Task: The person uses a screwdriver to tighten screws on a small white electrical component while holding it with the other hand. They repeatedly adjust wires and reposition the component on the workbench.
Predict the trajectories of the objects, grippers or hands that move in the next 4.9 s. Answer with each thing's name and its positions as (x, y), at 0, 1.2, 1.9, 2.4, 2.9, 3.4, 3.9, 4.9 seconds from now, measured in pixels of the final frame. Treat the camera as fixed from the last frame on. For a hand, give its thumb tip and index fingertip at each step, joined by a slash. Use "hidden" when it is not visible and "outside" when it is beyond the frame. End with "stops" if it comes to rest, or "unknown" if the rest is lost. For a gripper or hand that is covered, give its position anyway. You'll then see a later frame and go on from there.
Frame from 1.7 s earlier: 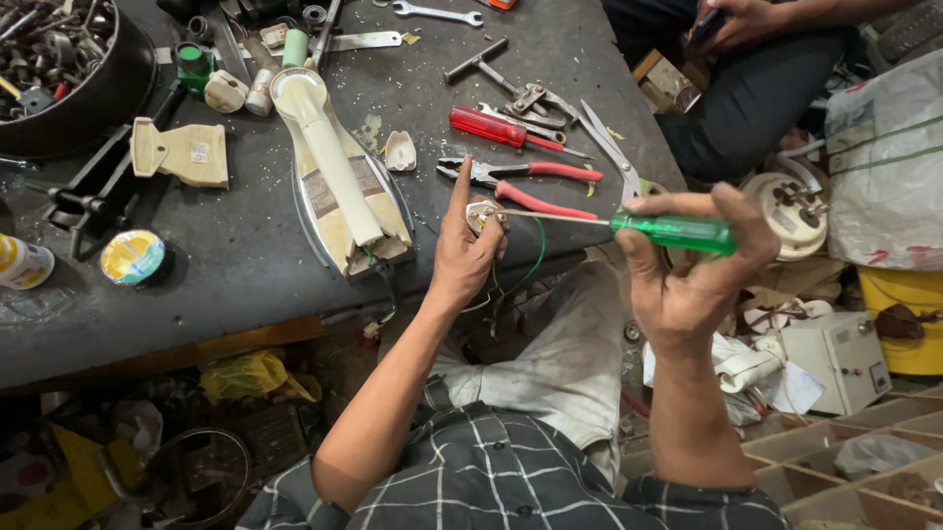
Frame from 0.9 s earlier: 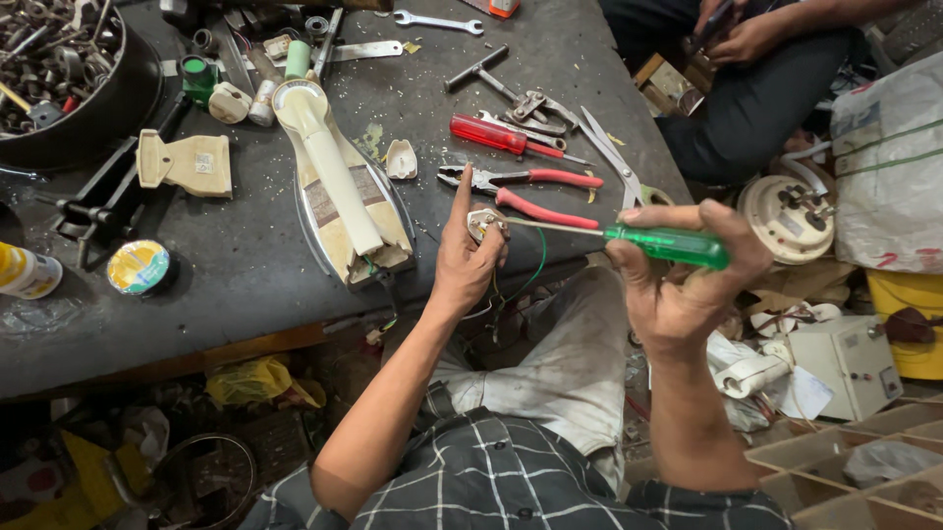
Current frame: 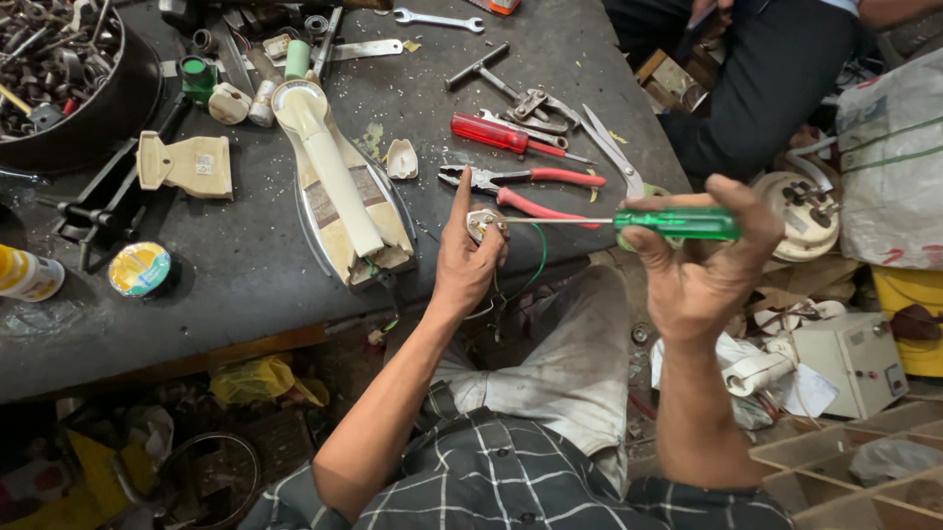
green-handled screwdriver: (626, 222) (642, 205) (513, 180) stops
white plug body with wires: (485, 225) (508, 337) (514, 324) (513, 335) (509, 339) (505, 337) (494, 325) (469, 321)
left hand: (496, 227)/(464, 168) (536, 342)/(504, 266) (517, 319)/(522, 251) (536, 337)/(531, 268) (530, 350)/(533, 283) (512, 333)/(525, 279) (501, 321)/(506, 262) (479, 299)/(497, 271)
right hand: (627, 232)/(717, 193) (751, 369)/(855, 337) (528, 388)/(563, 322) (542, 351)/(541, 310) (533, 353)/(533, 322) (532, 344)/(526, 326) (521, 339)/(512, 329) (502, 353)/(491, 330)

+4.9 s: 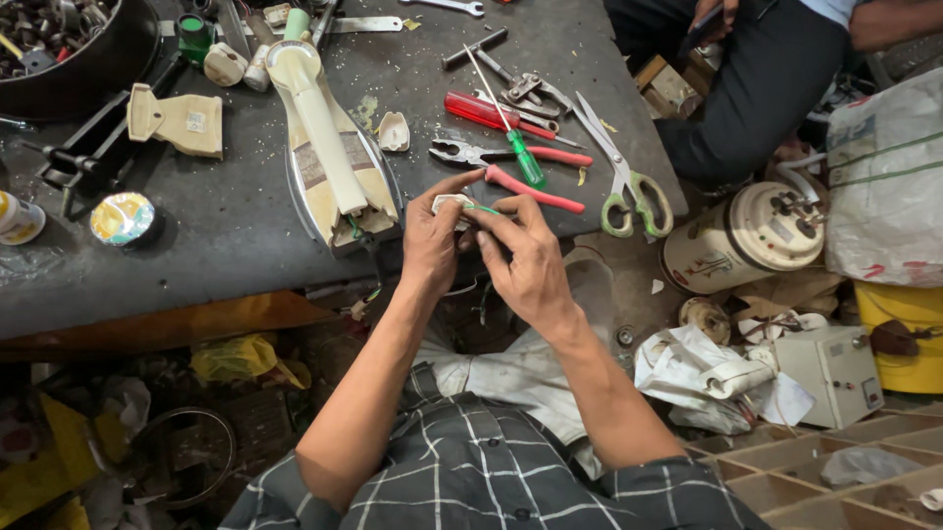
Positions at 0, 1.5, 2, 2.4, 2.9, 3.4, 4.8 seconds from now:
white plug body with wires: (452, 208) (456, 213) (448, 214) (440, 214) (438, 210) (436, 213) (580, 260)
left hand: (464, 193)/(482, 168) (469, 205)/(474, 158) (472, 229)/(462, 159) (457, 221)/(452, 162) (457, 225)/(448, 154) (454, 227)/(441, 152) (560, 294)/(558, 244)
right hand: (482, 235)/(472, 208) (479, 238)/(489, 229) (470, 243)/(473, 236) (465, 240)/(469, 232) (463, 236)/(466, 228) (462, 236)/(464, 231) (595, 267)/(588, 239)

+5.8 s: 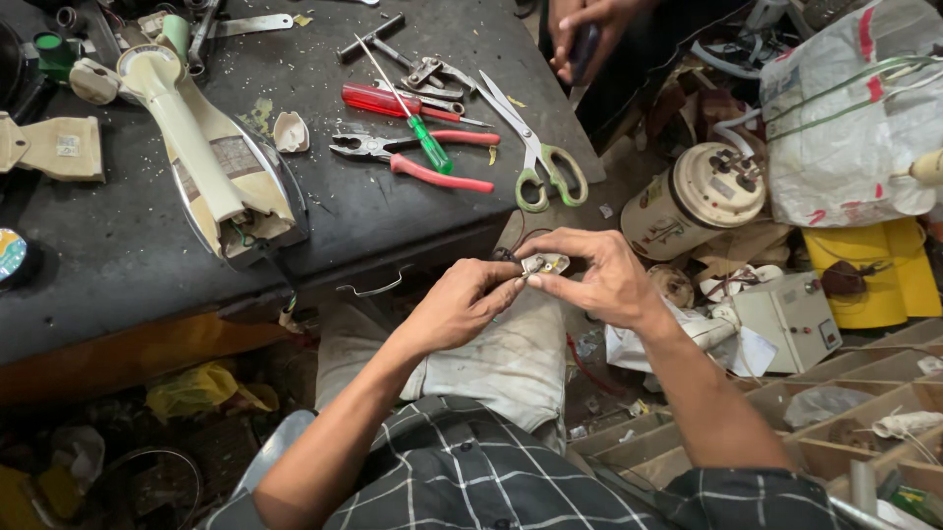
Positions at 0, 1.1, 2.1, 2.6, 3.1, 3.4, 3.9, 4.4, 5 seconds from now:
white plug body with wires: (545, 265) (534, 279) (518, 269) (515, 255) (540, 248) (518, 241) (415, 206) (351, 151) (296, 111)
left hand: (521, 284)/(510, 292) (512, 290)/(508, 314) (484, 280)/(470, 280) (472, 281)/(476, 276) (458, 304)/(463, 298) (426, 310)/(428, 232) (396, 232)/(372, 160) (332, 178)/(313, 101) (291, 133)/(279, 34)
right hand: (537, 283)/(526, 254) (536, 278)/(511, 262) (498, 280)/(485, 256) (497, 269)/(489, 246) (528, 254)/(520, 231) (507, 256)/(503, 227) (399, 225)/(394, 187) (336, 168)/(333, 113) (309, 131)/(297, 97)

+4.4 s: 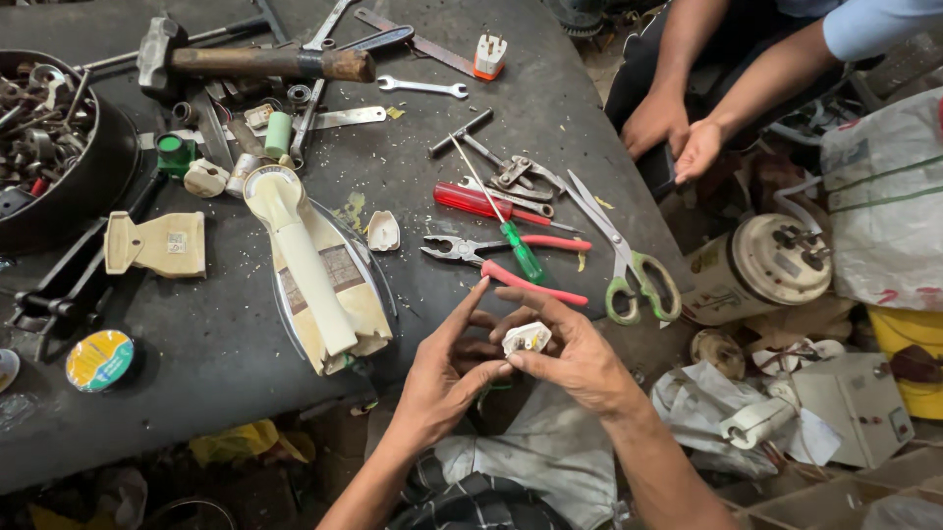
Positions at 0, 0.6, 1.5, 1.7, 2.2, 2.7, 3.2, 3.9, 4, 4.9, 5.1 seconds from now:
white plug body with wires: (526, 340) (476, 301) (409, 314) (407, 313) (406, 313) (400, 322) (399, 318) (407, 319) (407, 323) (414, 332) (416, 336)
white plug cover: (383, 231) (383, 231) (383, 231) (383, 231) (383, 231) (383, 231) (409, 203) (464, 269) (462, 270) (462, 272) (465, 277)
left hand: (508, 369)/(486, 282) (481, 336)/(467, 227) (430, 338)/(383, 259) (429, 336)/(386, 259) (418, 342)/(394, 271) (417, 342)/(362, 273) (417, 341)/(353, 269) (421, 336)/(365, 267) (423, 339)/(366, 267) (400, 342)/(384, 278) (390, 331)/(387, 279)
right hand: (514, 361)/(503, 294) (485, 318)/(466, 274) (429, 295)/(420, 261) (444, 321)/(443, 300) (437, 347)/(436, 333) (360, 249)/(353, 216) (335, 251)/(308, 206) (416, 343)/(398, 275) (418, 347)/(395, 283) (424, 357)/(398, 291) (423, 364)/(397, 296)

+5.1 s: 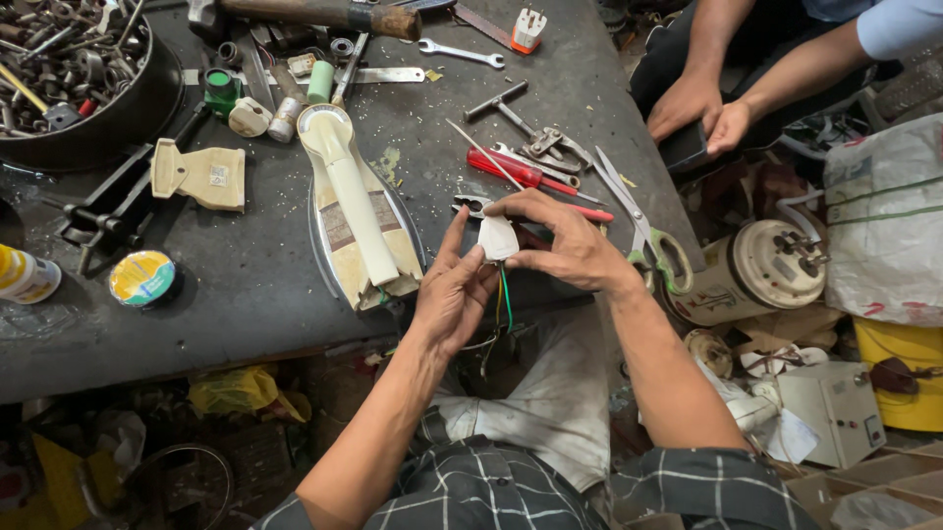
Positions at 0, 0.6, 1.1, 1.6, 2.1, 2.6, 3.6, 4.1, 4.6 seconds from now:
white plug body with wires: (497, 250) (495, 256) (514, 275) (487, 336) (477, 358) (476, 366) (460, 378) (454, 375) (450, 364)
white plug cover: (498, 237) (496, 246) (511, 283) (479, 338) (469, 349) (470, 358) (457, 364) (452, 360) (450, 354)
left hand: (474, 246)/(464, 208) (494, 252)/(464, 203) (510, 295)/(472, 221) (515, 348)/(472, 263) (471, 353)/(499, 283) (461, 360)/(494, 297) (457, 375)/(466, 299) (445, 368)/(466, 301) (442, 356)/(458, 296)
right hand: (507, 269)/(492, 210) (508, 278)/(483, 220) (520, 298)/(521, 235) (497, 357)/(509, 323) (515, 379)/(526, 356) (496, 396)/(509, 362) (475, 410)/(481, 363) (477, 400)/(479, 364) (479, 396)/(484, 354)

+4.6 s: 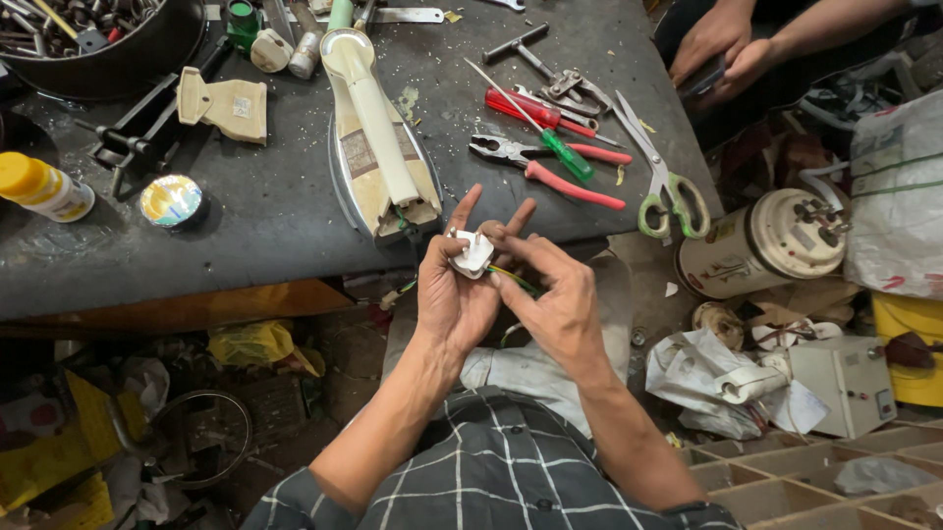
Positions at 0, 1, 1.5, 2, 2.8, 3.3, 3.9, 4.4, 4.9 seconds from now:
green-handled screwdriver: (542, 131) (542, 131) (542, 131) (542, 131) (542, 131) (542, 131) (542, 131) (542, 131) (491, 157)
white plug body with wires: (471, 252) (469, 247) (475, 243) (460, 261) (481, 270) (483, 255) (499, 209) (455, 142) (448, 121)
white plug cover: (469, 259) (467, 259) (473, 255) (458, 272) (475, 270) (477, 256) (492, 209) (448, 140) (445, 118)
pink-handled pliers: (532, 158) (532, 158) (532, 158) (532, 158) (532, 158) (532, 158) (532, 158) (532, 158) (487, 164)
red-handled screwdriver: (548, 116) (548, 116) (548, 116) (548, 116) (548, 116) (548, 116) (548, 116) (548, 116) (494, 108)
left hand: (464, 241)/(480, 192) (460, 228)/(484, 194) (447, 218)/(486, 192) (456, 248)/(470, 201) (485, 285)/(492, 188) (474, 264)/(492, 175) (513, 199)/(475, 128) (467, 141)/(436, 80) (454, 122)/(468, 79)
right hand: (497, 281)/(503, 242) (489, 263)/(508, 249) (500, 258)/(512, 245) (486, 288)/(489, 270) (500, 281)/(490, 258) (499, 266)/(491, 251) (523, 232)/(517, 215) (538, 131)/(559, 109) (493, 110)/(507, 67)

